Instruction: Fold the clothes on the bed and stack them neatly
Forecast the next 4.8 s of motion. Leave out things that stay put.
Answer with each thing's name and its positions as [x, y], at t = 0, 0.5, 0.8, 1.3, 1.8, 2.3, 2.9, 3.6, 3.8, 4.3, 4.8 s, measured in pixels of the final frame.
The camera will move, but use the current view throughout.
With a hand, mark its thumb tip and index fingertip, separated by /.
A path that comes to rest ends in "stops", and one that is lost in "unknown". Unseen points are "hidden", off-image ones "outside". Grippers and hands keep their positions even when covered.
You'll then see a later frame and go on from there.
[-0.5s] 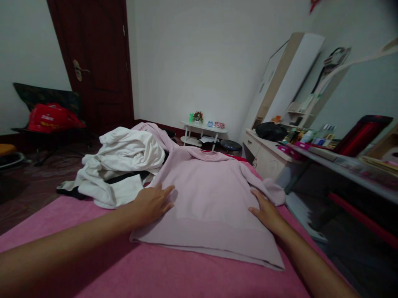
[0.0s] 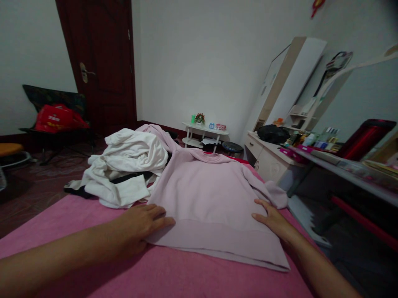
light pink sweatshirt: [213, 200] [215, 223] [213, 218] [212, 207] [208, 207] [206, 205] [203, 212] stops
left hand: [148, 238]/[174, 223] [140, 242]/[136, 243] [180, 234]/[183, 229] [199, 178]/[199, 177] [199, 180]/[202, 175] [199, 180]/[202, 174] [202, 186]/[201, 177] [176, 146]/[175, 145] [169, 133]/[159, 131] [160, 138]/[155, 132] [166, 128]/[169, 125]
right hand: [254, 213]/[252, 201] [280, 240]/[269, 218] [248, 201]/[245, 197] [219, 172]/[220, 161] [218, 163]/[218, 161] [206, 165]/[210, 159] [204, 177]/[207, 172] [204, 185]/[208, 179] stops

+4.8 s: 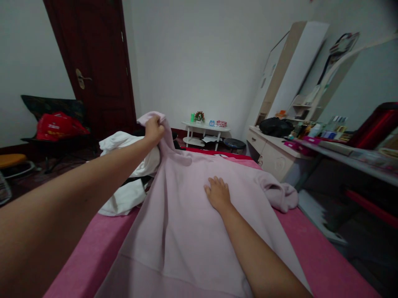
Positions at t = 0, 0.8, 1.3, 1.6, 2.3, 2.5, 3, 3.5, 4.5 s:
light pink sweatshirt: [205, 212] [209, 221] [216, 223] [216, 219] [218, 207] [218, 207] [216, 206] [218, 224] [218, 217]
left hand: [162, 128]/[165, 125] [165, 212]/[161, 199] [189, 245]/[190, 225] [204, 243]/[205, 246] [200, 199]/[203, 187] [202, 203]/[206, 192] [202, 203]/[204, 188] [208, 224]/[202, 200] [202, 194]/[201, 184]
right hand: [206, 186]/[209, 179] [205, 185]/[199, 176] [216, 176]/[213, 171] [222, 178]/[216, 173] [234, 156]/[239, 159] [234, 167]/[235, 166] [194, 166]/[195, 161] [195, 180]/[198, 172] [246, 174]/[251, 164]

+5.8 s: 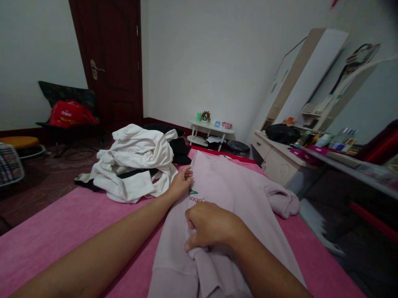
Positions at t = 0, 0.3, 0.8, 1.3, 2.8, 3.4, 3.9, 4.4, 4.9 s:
light pink sweatshirt: [224, 217] [224, 217] [225, 217] [223, 219] [224, 219] [225, 225] [225, 224] [224, 227] [223, 223]
left hand: [192, 178]/[193, 168] [193, 176]/[192, 168] [193, 173]/[191, 167] [193, 184]/[196, 173] [207, 199]/[210, 184] [208, 197]/[209, 184] [208, 197]/[210, 185] [204, 193]/[215, 188] [201, 182]/[201, 168]
right hand: [190, 250]/[193, 230] [197, 223]/[192, 222] [179, 210]/[178, 210] [202, 214]/[194, 209] [175, 260]/[177, 241] [294, 190]/[294, 184] unknown

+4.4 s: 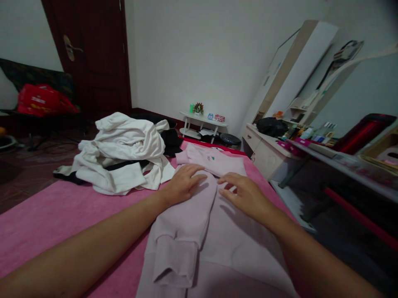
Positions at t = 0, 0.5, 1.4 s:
light pink sweatshirt: [214, 214] [214, 210] [208, 206]
left hand: [196, 183]/[206, 178] [193, 173]/[193, 159] [181, 118]/[180, 116]
right hand: [222, 191]/[217, 186] [255, 218]/[257, 210] [227, 208]/[223, 200]

